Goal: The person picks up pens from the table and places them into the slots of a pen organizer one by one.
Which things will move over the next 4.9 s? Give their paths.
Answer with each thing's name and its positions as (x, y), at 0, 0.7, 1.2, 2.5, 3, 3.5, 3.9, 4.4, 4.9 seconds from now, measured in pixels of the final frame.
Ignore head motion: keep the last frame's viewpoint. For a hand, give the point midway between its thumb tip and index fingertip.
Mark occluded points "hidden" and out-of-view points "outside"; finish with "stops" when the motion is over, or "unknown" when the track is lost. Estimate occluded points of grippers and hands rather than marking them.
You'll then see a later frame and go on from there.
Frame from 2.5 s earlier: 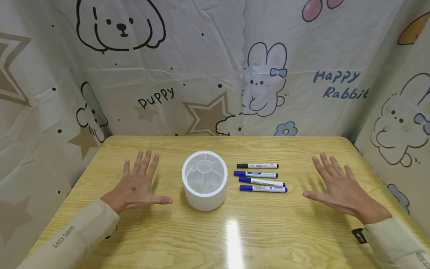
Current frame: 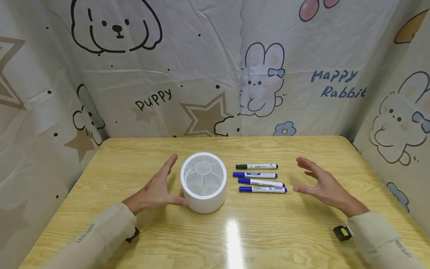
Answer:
left hand: (183, 176) (189, 177) (192, 178) (196, 178) stops
right hand: (292, 171) (288, 174) (284, 176) (275, 182) (276, 186) (276, 187) stops

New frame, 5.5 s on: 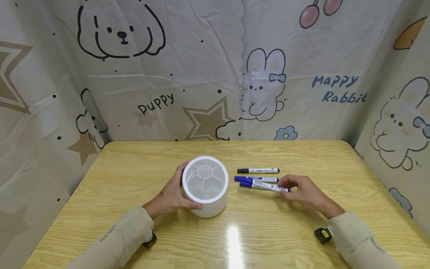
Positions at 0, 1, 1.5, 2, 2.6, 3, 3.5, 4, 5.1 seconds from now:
white marker with blue cap: (265, 186) (267, 170) (267, 167) (267, 165) (265, 162) (261, 159) (255, 158) (250, 159) (241, 163)
right hand: (276, 188) (281, 165) (280, 158) (280, 153) (279, 149) (275, 147) (269, 146) (264, 147) (253, 150)

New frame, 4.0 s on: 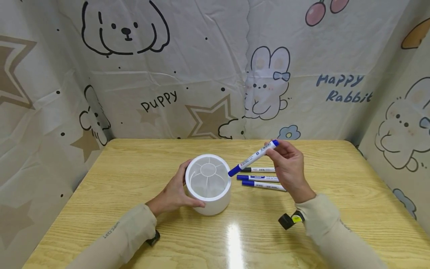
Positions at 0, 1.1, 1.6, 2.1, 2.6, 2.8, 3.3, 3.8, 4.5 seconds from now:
white marker with blue cap: (254, 158) (244, 161) (242, 163) (239, 164) (237, 165) (236, 166) (232, 167) (229, 171) (227, 176)
right hand: (268, 146) (257, 148) (252, 150) (248, 153) (244, 155) (243, 156) (236, 159) (233, 162) (233, 164)

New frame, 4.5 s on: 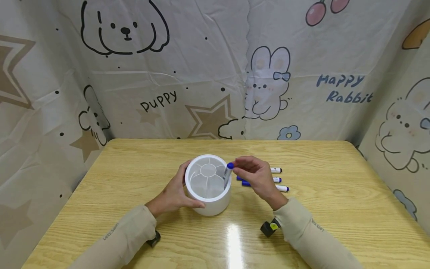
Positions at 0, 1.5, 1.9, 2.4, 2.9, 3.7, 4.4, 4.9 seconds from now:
white marker with blue cap: (227, 176) (225, 166) stops
right hand: (233, 164) (246, 163) (253, 163) (258, 163) (264, 164) (278, 165) (281, 168) (281, 170)

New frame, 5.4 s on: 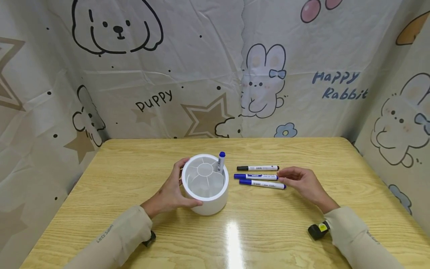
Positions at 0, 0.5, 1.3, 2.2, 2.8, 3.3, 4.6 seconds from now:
white marker with blue cap: (263, 184) (263, 184) (263, 187) (270, 180) (274, 174) (275, 169) (276, 163)
right hand: (277, 175) (275, 181) (274, 186) (280, 169) (285, 162) (287, 155) (289, 147)

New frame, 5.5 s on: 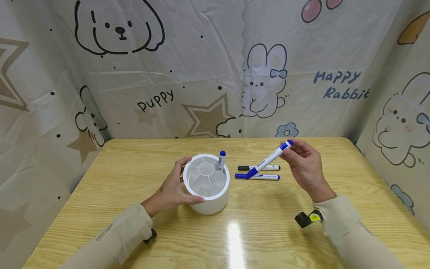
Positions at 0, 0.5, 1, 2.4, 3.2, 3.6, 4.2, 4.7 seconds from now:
white marker with blue cap: (269, 159) (265, 159) (260, 160) (248, 162) (242, 164) (238, 168) (231, 174) (228, 176)
right hand: (283, 145) (279, 144) (274, 145) (261, 147) (255, 150) (249, 154) (240, 159) (235, 163)

